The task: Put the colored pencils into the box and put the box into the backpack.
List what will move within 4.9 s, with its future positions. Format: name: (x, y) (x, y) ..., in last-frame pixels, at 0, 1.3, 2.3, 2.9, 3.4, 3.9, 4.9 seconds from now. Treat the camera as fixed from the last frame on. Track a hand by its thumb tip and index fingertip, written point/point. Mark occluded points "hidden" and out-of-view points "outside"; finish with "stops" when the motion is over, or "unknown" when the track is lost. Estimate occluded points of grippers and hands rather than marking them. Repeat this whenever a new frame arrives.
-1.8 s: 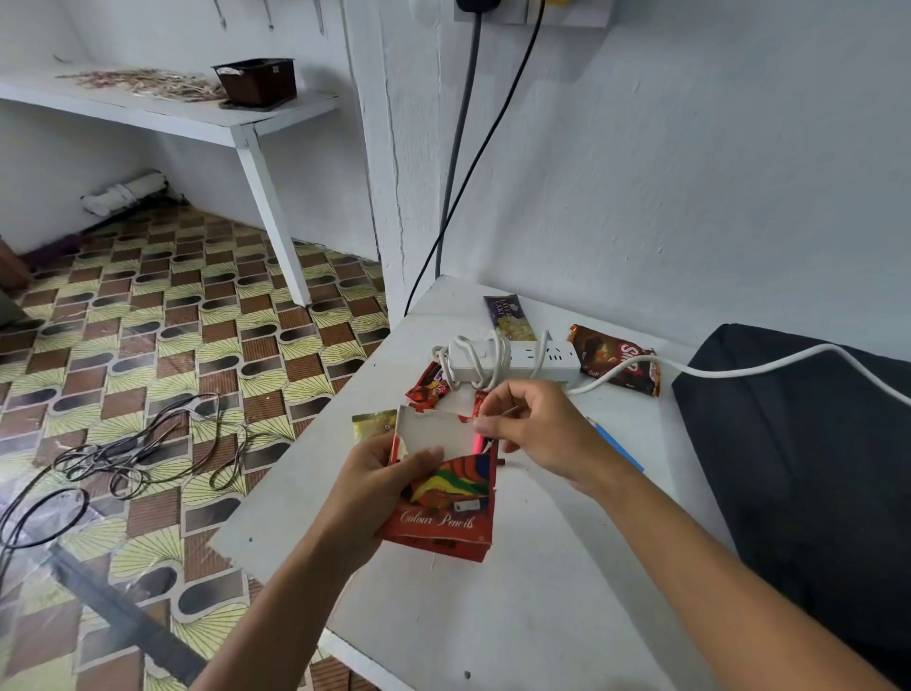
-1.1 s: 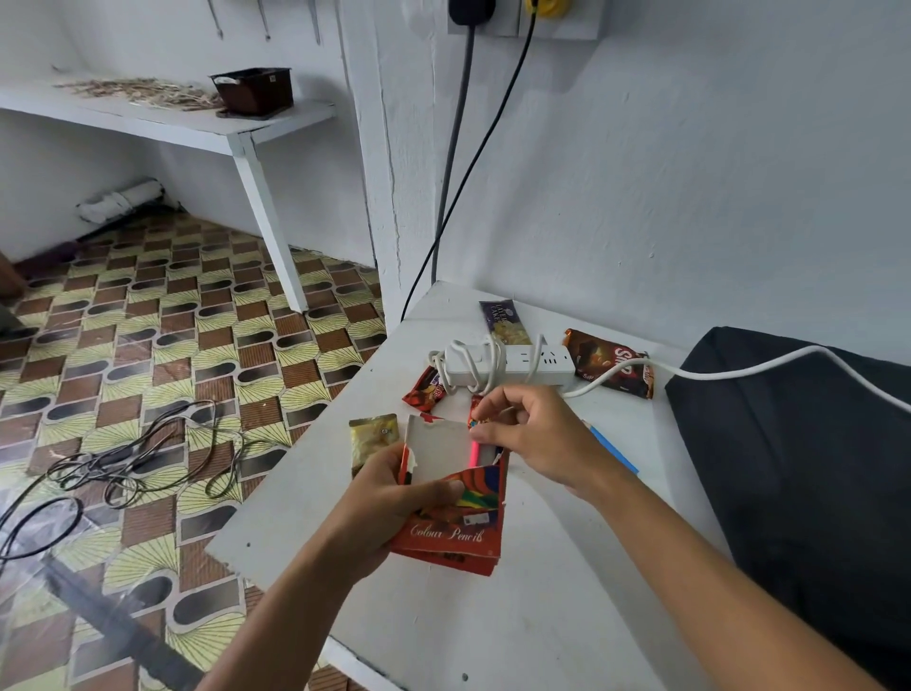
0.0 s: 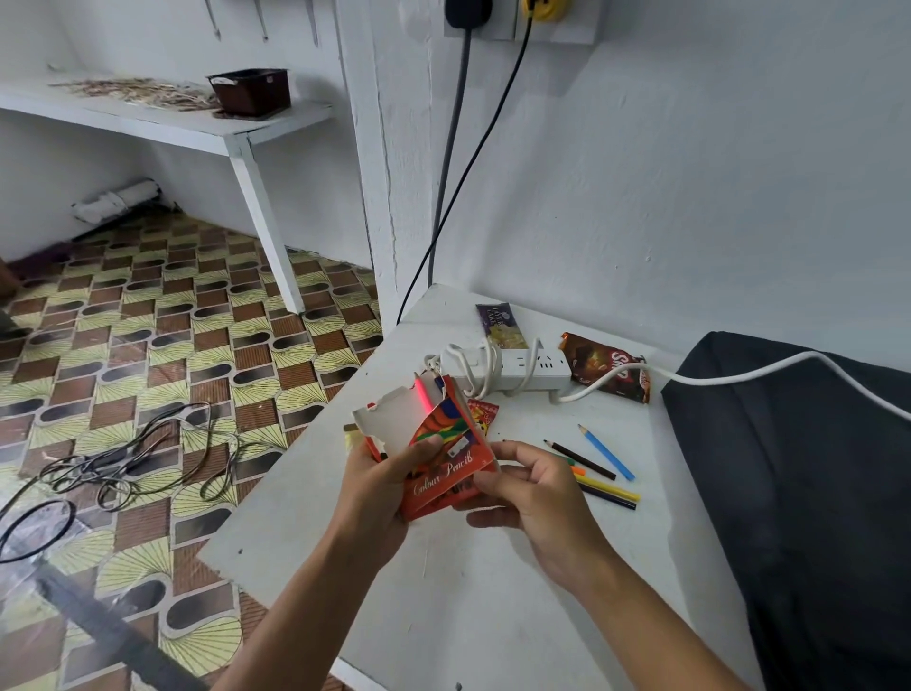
red colored pencil box: (426, 449) (438, 459) (465, 481) (453, 484) (426, 473) (412, 467) (440, 469)
pink pencil: (424, 398) (451, 414) (465, 429) (475, 454) (458, 436) (439, 428) (466, 443)
navy blue pencil: (440, 388) (472, 407) (483, 433) (477, 432) (473, 432) (451, 423) (475, 442)
brown pencil: hidden hidden hidden hidden (485, 470) (464, 473) (461, 432)
left hand: (441, 441)/(434, 418) (464, 484)/(434, 427) (479, 503)/(453, 433) (480, 517)/(445, 433) (454, 508)/(421, 430) (442, 493)/(407, 429) (464, 489)/(432, 425)
right hand: (475, 470)/(469, 451) (489, 428)/(494, 405) (475, 383)/(474, 374) (463, 430)/(469, 433) (523, 394)/(504, 392) (462, 469)/(471, 469) (450, 405)/(463, 385)

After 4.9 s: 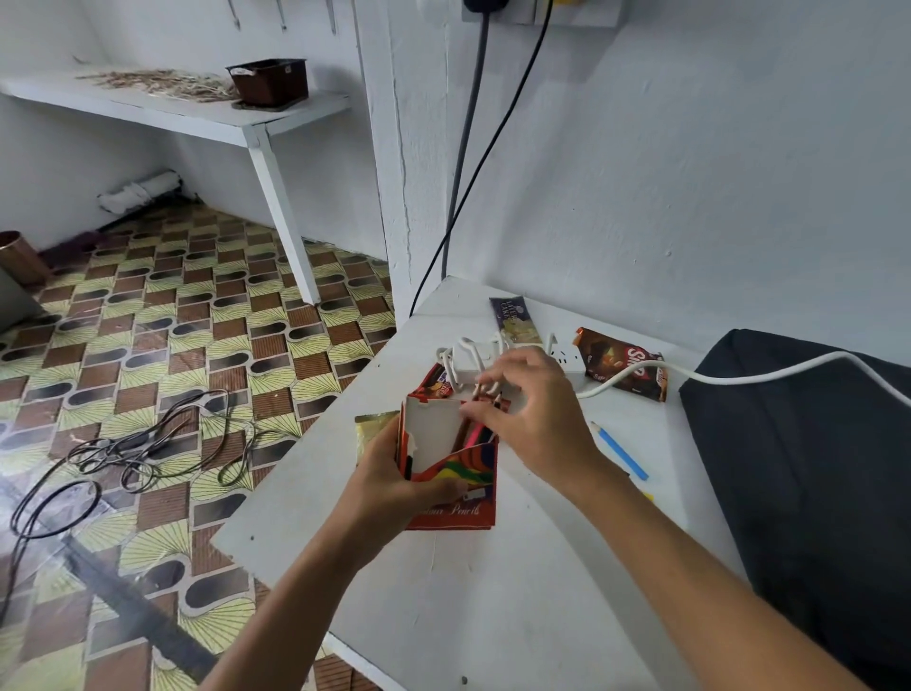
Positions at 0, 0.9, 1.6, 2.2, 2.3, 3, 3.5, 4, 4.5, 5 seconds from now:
red colored pencil box: (450, 463) (433, 462) (449, 463) (455, 460) (457, 461) (457, 466) (456, 467) (468, 472) (460, 466) (472, 468)
pink pencil: (477, 437) (459, 425) (476, 428) (481, 429) (482, 429) (488, 431) (485, 434) (494, 449) (491, 428) (500, 430)
navy blue pencil: (485, 437) (470, 421) (486, 432) (492, 430) (493, 430) (499, 427) (496, 431) (499, 428) (502, 424) (512, 425)
brown pencil: (471, 427) (448, 430) (465, 432) (471, 433) (472, 434) (479, 436) (475, 438) (479, 435) (482, 433) (493, 432)
green pencil: hidden (527, 438) (500, 389) (452, 422) (454, 423) (475, 438) (469, 437) (480, 449) (481, 435) (492, 435)
orange pencil: (560, 459) (560, 459) (560, 459) (553, 459) (553, 459) (548, 459) (515, 455) (467, 449) (462, 446) (477, 443)
black pencil: (609, 465) (609, 465) (609, 465) (609, 465) (609, 465) (609, 465) (609, 465) (609, 465) (578, 448) (558, 437)
left hand: (474, 485)/(442, 419) (454, 464)/(426, 421) (474, 465)/(438, 419) (478, 469)/(449, 421) (481, 471)/(454, 422) (482, 472)/(453, 420) (477, 473)/(445, 419) (493, 479)/(463, 428) (491, 464)/(459, 421) (462, 442)/(464, 431)
right hand: (460, 399)/(475, 380) (535, 423)/(520, 411) (516, 366)/(511, 361) (471, 410)/(471, 379) (482, 404)/(476, 372) (568, 448)/(556, 438) (528, 402)/(527, 392) (476, 411)/(478, 394) (543, 405)/(524, 379) (571, 425)/(558, 431)

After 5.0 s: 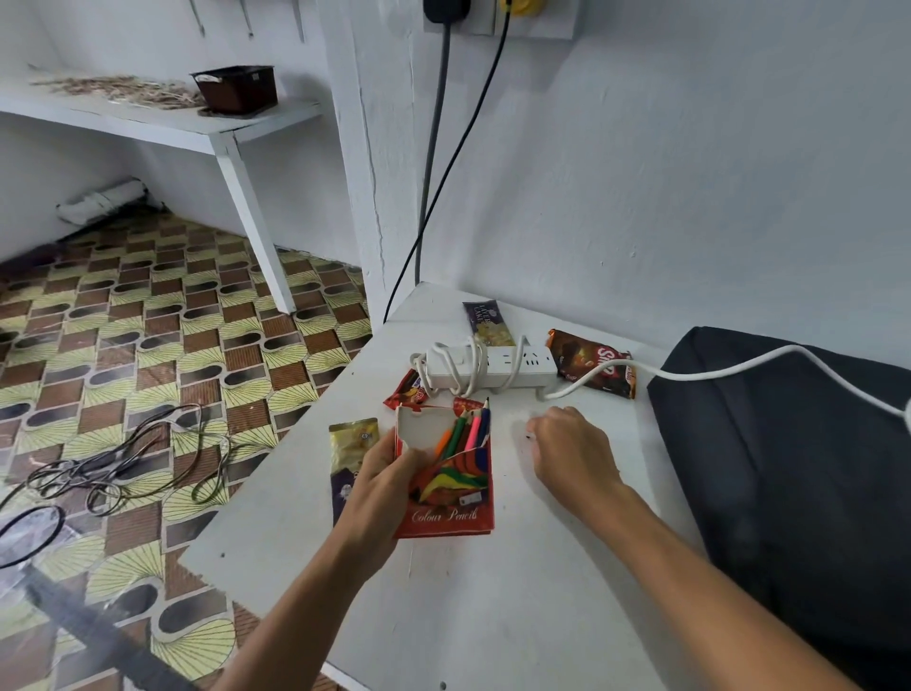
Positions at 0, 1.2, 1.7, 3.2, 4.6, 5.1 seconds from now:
red colored pencil box: (446, 472) (449, 478) (451, 479) (445, 491) (454, 497) (453, 498)
pink pencil: (473, 433) hidden hidden hidden (489, 459) (486, 468)
navy blue pencil: (484, 427) hidden hidden hidden (500, 455) (499, 455)
green pencil: (454, 437) (459, 458) (465, 451) (458, 467) (475, 463) (470, 467)
orange pencil: (440, 446) (442, 465) (451, 456) (440, 474) (458, 476) hidden
black pencil: (530, 437) (429, 463) (441, 451) (428, 474) (447, 476) (443, 477)
dark purple pencil: hidden hidden hidden (417, 468) (437, 483) (432, 478)
yellow pencil: (610, 492) (610, 492) (610, 492) (610, 492) (483, 419) (433, 447)
left hand: (435, 446)/(437, 435) (416, 422)/(440, 429) (440, 447)/(449, 432) (411, 432)/(439, 446) (446, 458)/(449, 456) (415, 431)/(450, 455)
right hand: (544, 425)/(532, 431) (442, 424)/(455, 419) (469, 418)/(449, 410) (438, 423)/(446, 406) (506, 380)/(496, 380) (445, 416)/(449, 407)

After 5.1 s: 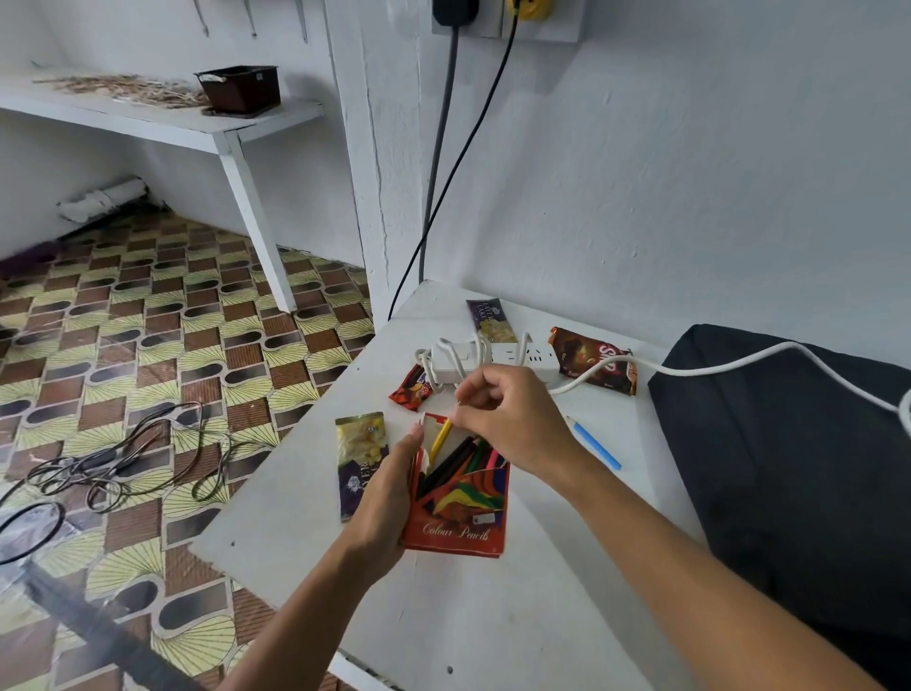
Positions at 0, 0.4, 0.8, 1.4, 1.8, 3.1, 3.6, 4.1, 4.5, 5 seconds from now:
red colored pencil box: (460, 487) (457, 487) (457, 487) (455, 491) (454, 487) (453, 479) (473, 464) (659, 487) outside outside
pink pencil: (492, 459) (493, 455) (493, 452) (488, 455) (489, 451) (486, 441) (506, 424) (707, 444) outside outside
navy blue pencil: (505, 446) (504, 446) (504, 446) (499, 450) (499, 447) hidden (516, 417) (723, 438) outside outside
brown pencil: hidden hidden (481, 453) (479, 457) hidden hidden (497, 426) (693, 446) outside outside
green pencil: (477, 457) (475, 457) (473, 456) (471, 457) hidden (476, 446) (568, 446) (683, 447) outside outside
orange pencil: hidden hidden hidden (461, 460) (462, 455) (453, 457) (476, 434) (659, 450) outside outside
black pencil: (453, 464) (454, 459) (454, 463) (454, 453) hidden (446, 452) (465, 434) (651, 445) outside outside
dark purple pencil: (443, 464) (443, 466) (443, 464) (447, 451) hidden (437, 456) (455, 439) (640, 443) outside outside
yellow pencil: (441, 437) (438, 430) (442, 429) (443, 443) (444, 440) (444, 427) (470, 412) (707, 461) outside outside
light blue pencil: (596, 445) (596, 445) (574, 430) (535, 404) (479, 432) (464, 448) (488, 431) (719, 468) outside outside
black backpack: (797, 479) (797, 479) (797, 479) (797, 479) (797, 479) (797, 479) (797, 479) (797, 479) (797, 479) (873, 590)
left hand: (424, 422)/(457, 446) (450, 448)/(457, 445) (443, 440)/(452, 445) (457, 459)/(449, 449) (459, 456)/(451, 450) (441, 438)/(449, 445) (465, 427)/(468, 431) (684, 485)/(666, 440) outside outside
right hand: (452, 408)/(456, 399) (450, 403)/(440, 392) (577, 426)/(563, 423) (532, 387)/(524, 355) (487, 398)/(482, 380) (494, 410)/(478, 378) (490, 449)/(502, 427) (678, 493)/(670, 465) outside outside

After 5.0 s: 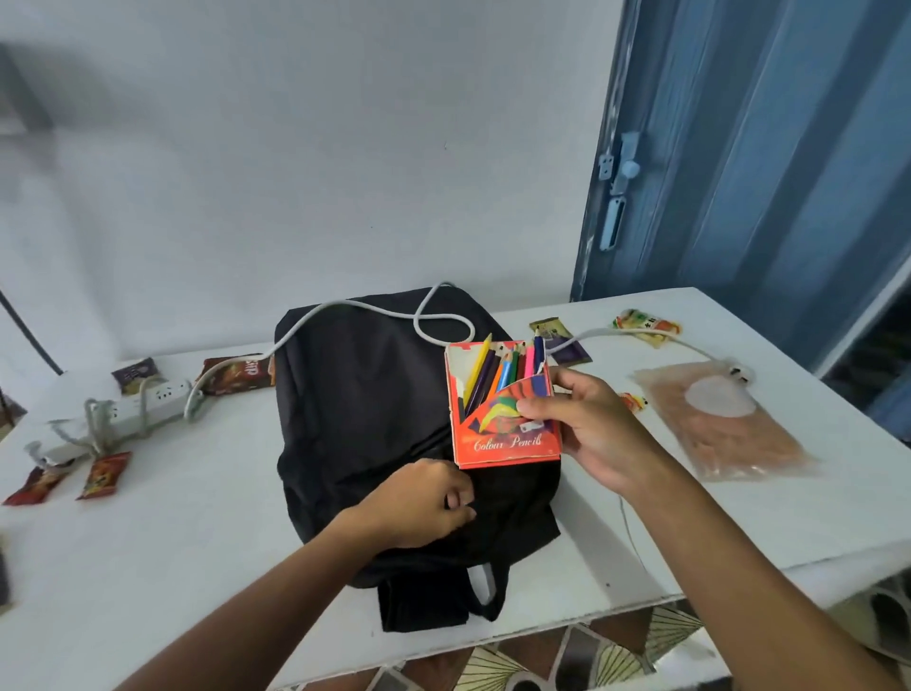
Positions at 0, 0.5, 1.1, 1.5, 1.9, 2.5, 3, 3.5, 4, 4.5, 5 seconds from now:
red colored pencil box: (503, 406) (457, 451) (418, 386) (408, 373) (392, 370) (377, 370) (369, 368) hidden hidden hidden hidden
pink pencil: (530, 362) (473, 394) (430, 352) (424, 364) (418, 376) hidden hidden hidden hidden hidden hidden
navy blue pencil: (539, 355) (480, 382) (437, 346) hidden hidden hidden hidden hidden hidden hidden hidden
green pencil: (512, 369) (464, 404) hidden hidden hidden hidden hidden hidden hidden hidden hidden
orange pencil: (495, 379) (449, 424) hidden hidden hidden hidden hidden hidden hidden hidden hidden
black pencil: (485, 382) (442, 428) hidden hidden hidden hidden hidden hidden hidden hidden hidden
dark purple pencil: (477, 385) (434, 434) hidden hidden hidden hidden hidden hidden hidden hidden hidden
yellow pencil: (477, 369) (424, 417) (393, 363) hidden hidden hidden hidden hidden hidden hidden hidden
light blue pencil: (504, 373) (457, 414) (412, 359) hidden hidden hidden hidden hidden hidden hidden hidden
black backpack: (406, 435) (406, 427) (408, 396) (412, 392) (414, 401) (415, 399) (413, 390) (409, 365) (405, 364) (406, 380) (416, 410)
left hand: (476, 509)/(464, 508) (392, 251)/(394, 263) (403, 166)/(405, 170) (405, 166)/(406, 175) (402, 174)/(405, 186) (404, 167)/(407, 182) (401, 158)/(401, 173) (404, 147)/(402, 162) (407, 159)/(406, 171) (405, 161)/(404, 175) (413, 218)/(414, 231)
right hand: (512, 405)/(512, 384) (474, 443)/(451, 416) (425, 376)/(416, 365) (414, 370)/(417, 363) (376, 384)/(379, 384) (388, 384)/(377, 356) (366, 372)/(381, 364) (372, 358)/(380, 356) (372, 353)/(372, 358) (372, 348)/(392, 365) (373, 418)/(378, 423)

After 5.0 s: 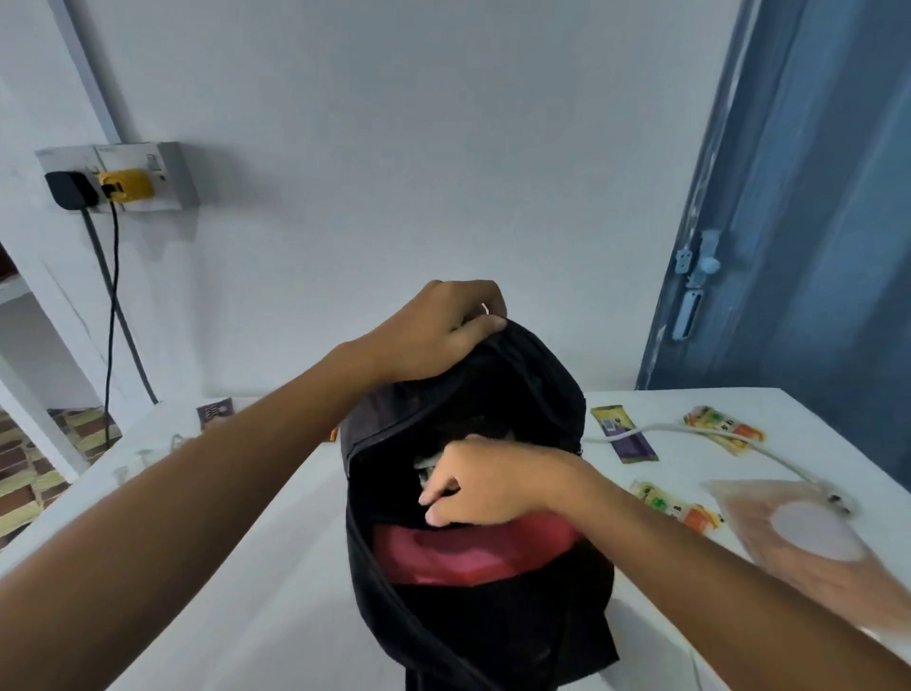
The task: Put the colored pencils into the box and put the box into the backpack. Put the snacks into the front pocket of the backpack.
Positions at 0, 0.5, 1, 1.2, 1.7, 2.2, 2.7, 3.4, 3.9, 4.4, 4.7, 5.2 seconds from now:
black backpack: (477, 506) (476, 517) (477, 514) (477, 514) (475, 519) (440, 518) (442, 517) (444, 516) (439, 524) (444, 523) (435, 532) (427, 535)
yellow snack packet with orange and green stripes: (678, 510) (678, 510) (678, 510) (678, 510) (678, 510) (678, 510) (678, 510) (678, 510) (641, 509) (611, 442) (409, 504) hidden
left hand: (496, 316)/(495, 327) (508, 521)/(505, 519) (457, 563)/(460, 507) (454, 564)/(458, 513) (387, 499)/(348, 455) (340, 493)/(329, 437) (351, 513)/(328, 468) (347, 514)/(322, 481) (458, 550)/(455, 512) (411, 517)/(418, 511) (411, 446)/(418, 449) (417, 427)/(425, 422)
right hand: (433, 508)/(437, 512) (509, 477)/(510, 440) (491, 549)/(511, 501) (491, 549)/(511, 500) (552, 470)/(581, 444) (528, 498)/(552, 448) (528, 517)/(548, 473) (538, 523)/(551, 492) (660, 548)/(648, 508) (630, 467)/(625, 445) (454, 496)/(428, 469) (438, 465)/(430, 459)

